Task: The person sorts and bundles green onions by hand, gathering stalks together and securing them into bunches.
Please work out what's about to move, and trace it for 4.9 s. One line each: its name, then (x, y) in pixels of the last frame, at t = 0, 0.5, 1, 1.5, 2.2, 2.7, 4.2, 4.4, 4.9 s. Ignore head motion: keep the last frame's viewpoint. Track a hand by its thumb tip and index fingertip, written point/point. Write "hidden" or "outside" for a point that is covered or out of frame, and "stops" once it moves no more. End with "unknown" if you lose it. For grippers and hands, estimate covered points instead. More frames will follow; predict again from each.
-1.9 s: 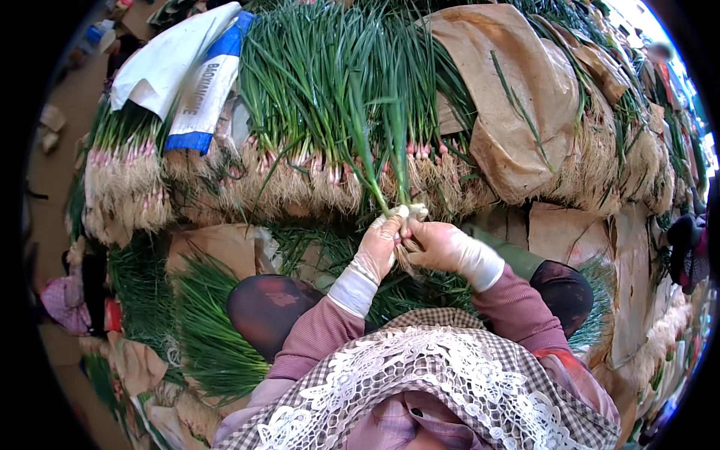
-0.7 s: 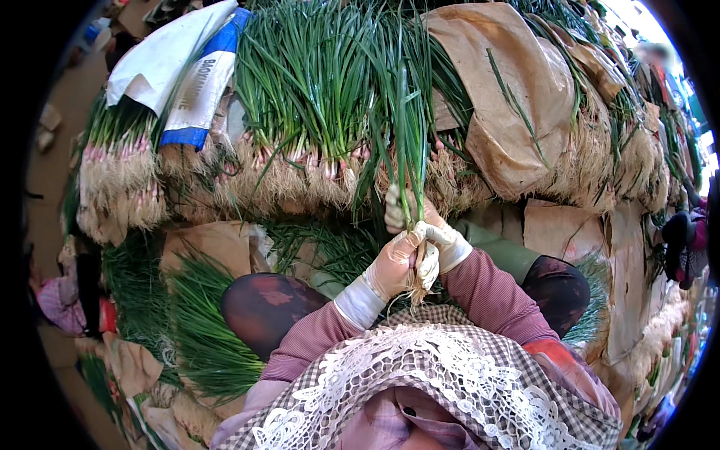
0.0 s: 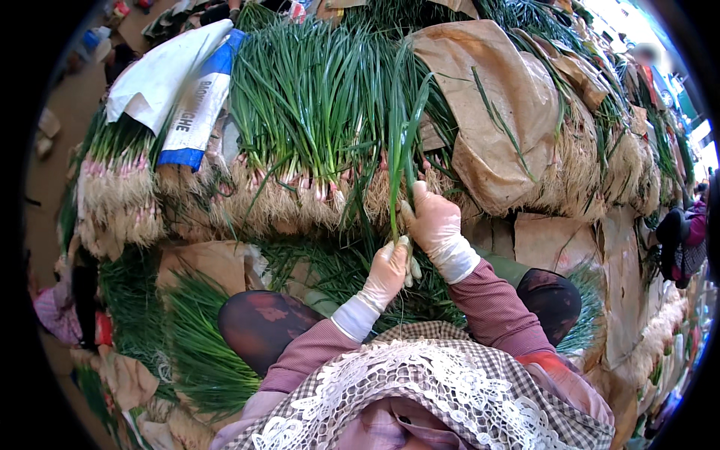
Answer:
bunch of green onions: (399, 180) (299, 170) (314, 187) (342, 195) (320, 187) (340, 197) (307, 188) (291, 190) (330, 194)
left hand: (406, 240)/(413, 249) (321, 212)/(349, 195) (367, 218)/(392, 229) (391, 234)/(410, 227) (371, 217)/(387, 217) (382, 226)/(394, 229) (363, 226)/(376, 225) (358, 219)/(371, 215) (380, 228)/(391, 228)
right hand: (406, 206)/(419, 196) (420, 298)/(419, 287) (394, 160)/(396, 159) (390, 187)/(376, 200) (401, 164)/(405, 161) (390, 218)/(383, 219) (427, 293)/(424, 278) (425, 189)/(426, 179) (403, 235)/(411, 224)

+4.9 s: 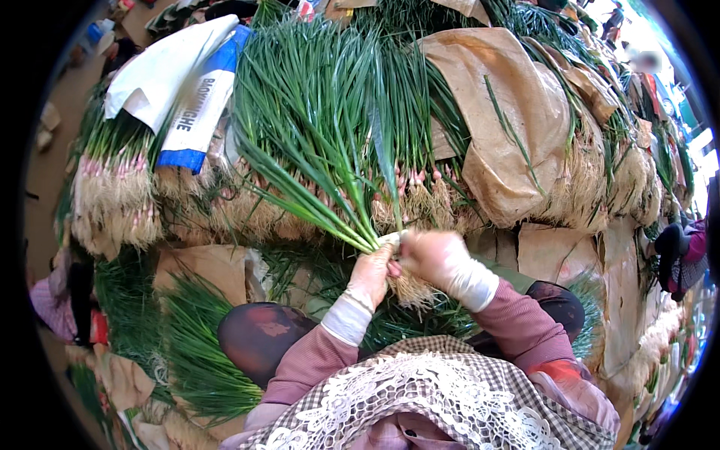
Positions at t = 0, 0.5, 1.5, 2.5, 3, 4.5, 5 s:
bunch of green onions: (338, 202) (331, 201) (323, 200) (327, 189) (336, 207) (331, 200) (328, 197)
left hand: (389, 239)/(400, 238) (371, 246)/(377, 248) (365, 231)/(377, 232) (365, 233)/(379, 239) (382, 237)/(385, 245) (365, 232)/(373, 254) (371, 236)/(382, 239)
right hand: (413, 247)/(421, 236) (387, 242)/(391, 235) (403, 193)/(411, 197) (391, 207)/(375, 219) (388, 223)/(397, 228) (379, 239)/(386, 238) (429, 164)/(429, 166)

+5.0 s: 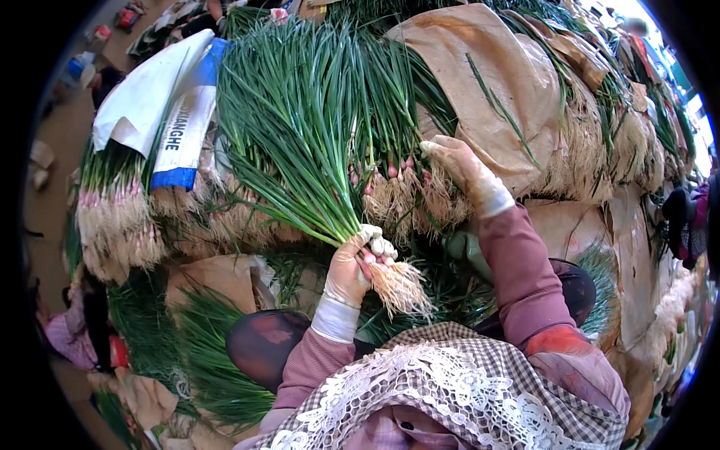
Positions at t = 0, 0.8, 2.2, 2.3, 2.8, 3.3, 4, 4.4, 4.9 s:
bunch of green onions: (317, 197) (333, 204) (312, 205) (319, 204) (319, 204) (327, 202) (313, 196) (321, 200) (310, 201)
left hand: (365, 231)/(377, 232) (373, 233)/(381, 242) (341, 227)/(365, 224) (356, 233)/(376, 228) (365, 227)/(380, 225) (365, 234)/(374, 244) (361, 230)/(382, 226) (365, 230)/(379, 229) (346, 233)/(361, 242)
right hand: (418, 151)/(419, 152) (389, 216)/(385, 225) (377, 197)/(383, 190) (368, 191)/(378, 180) (392, 241)/(398, 245) (375, 209)/(379, 201) (391, 174)/(398, 167) (396, 233)/(395, 232) (385, 251)/(397, 246)

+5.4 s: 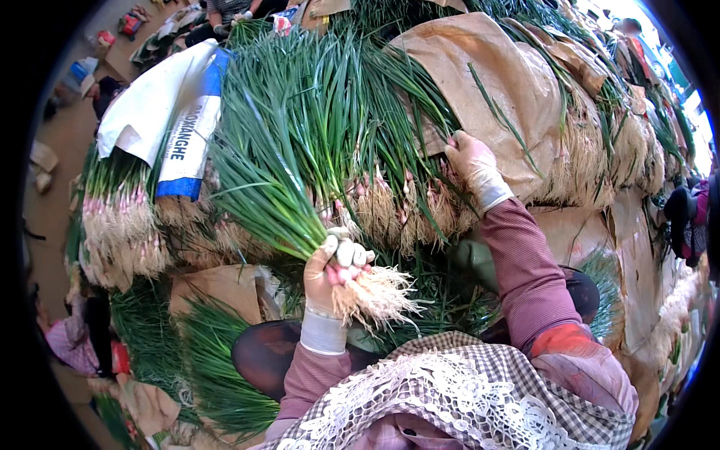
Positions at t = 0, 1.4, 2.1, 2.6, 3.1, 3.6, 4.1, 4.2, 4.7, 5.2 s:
bunch of green onions: (287, 211) (308, 210) (322, 223) (311, 220) (334, 219) (331, 221) (321, 216) (313, 213) (294, 217) (329, 218)
left hand: (328, 242)/(343, 238) (354, 241)/(366, 237) (360, 257)/(376, 246) (361, 245)/(373, 239) (378, 247)/(386, 253) (378, 253)/(388, 259) (354, 251)/(367, 257) (347, 246)/(364, 240) (336, 244)/(350, 237) (372, 246)/(388, 244)
right hand: (445, 144)/(451, 145) (413, 157)/(413, 154) (435, 169)/(430, 174) (403, 213)/(401, 211) (398, 257)/(401, 249) (404, 220)/(404, 213) (405, 251)/(410, 246) (412, 269)/(414, 260) (416, 154)/(410, 163) (397, 265)/(396, 258)

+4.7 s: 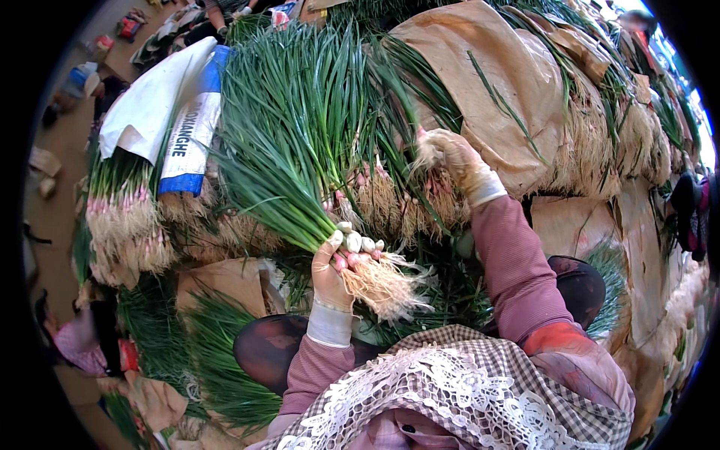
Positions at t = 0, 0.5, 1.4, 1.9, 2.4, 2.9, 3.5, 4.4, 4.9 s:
bunch of green onions: (292, 208) (329, 209) (325, 218) (343, 223) (294, 242) (254, 224) (309, 216) (334, 218) (337, 220)
left hand: (335, 234)/(350, 227) (373, 236)/(389, 234) (364, 249)/(378, 242) (389, 252)/(406, 248) (313, 289)/(330, 276) (297, 248)/(306, 241) (353, 241)/(361, 239) (379, 250)/(389, 257) (378, 250)/(393, 232)
right hand: (417, 143)/(411, 152) (399, 255)/(398, 248) (437, 204)/(440, 193) (416, 236)/(419, 255) (406, 203)/(409, 199) (425, 139)/(413, 128) (473, 149)/(478, 151) (370, 202)/(365, 198) (400, 216)/(409, 205)

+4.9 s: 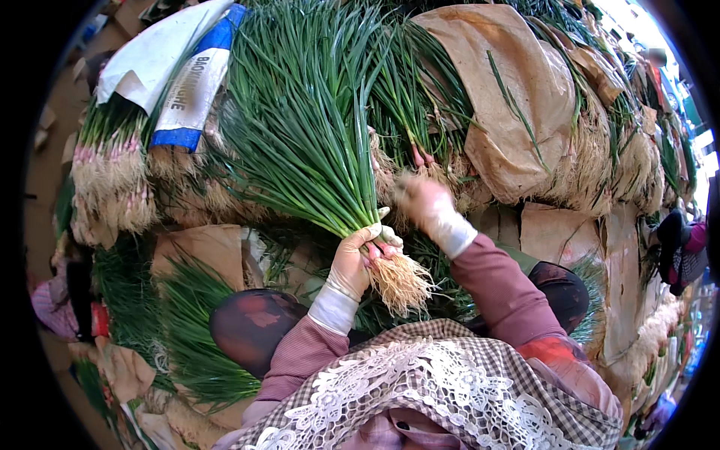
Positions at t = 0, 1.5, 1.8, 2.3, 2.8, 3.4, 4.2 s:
bunch of green onions: (335, 193) (341, 189) (314, 190) (312, 187) (322, 190) (302, 194) (317, 187)
left hand: (374, 229)/(391, 214) (367, 230)/(391, 218) (348, 243)/(361, 234) (350, 226)/(361, 215) (361, 225)/(372, 216) (333, 239)/(343, 227) (356, 221)/(372, 214)
right hand: (397, 199)/(407, 190) (421, 167)/(433, 167) (451, 138)/(453, 139) (431, 154)/(431, 149) (414, 209)/(423, 205) (363, 219)/(361, 219) (408, 202)/(413, 199)

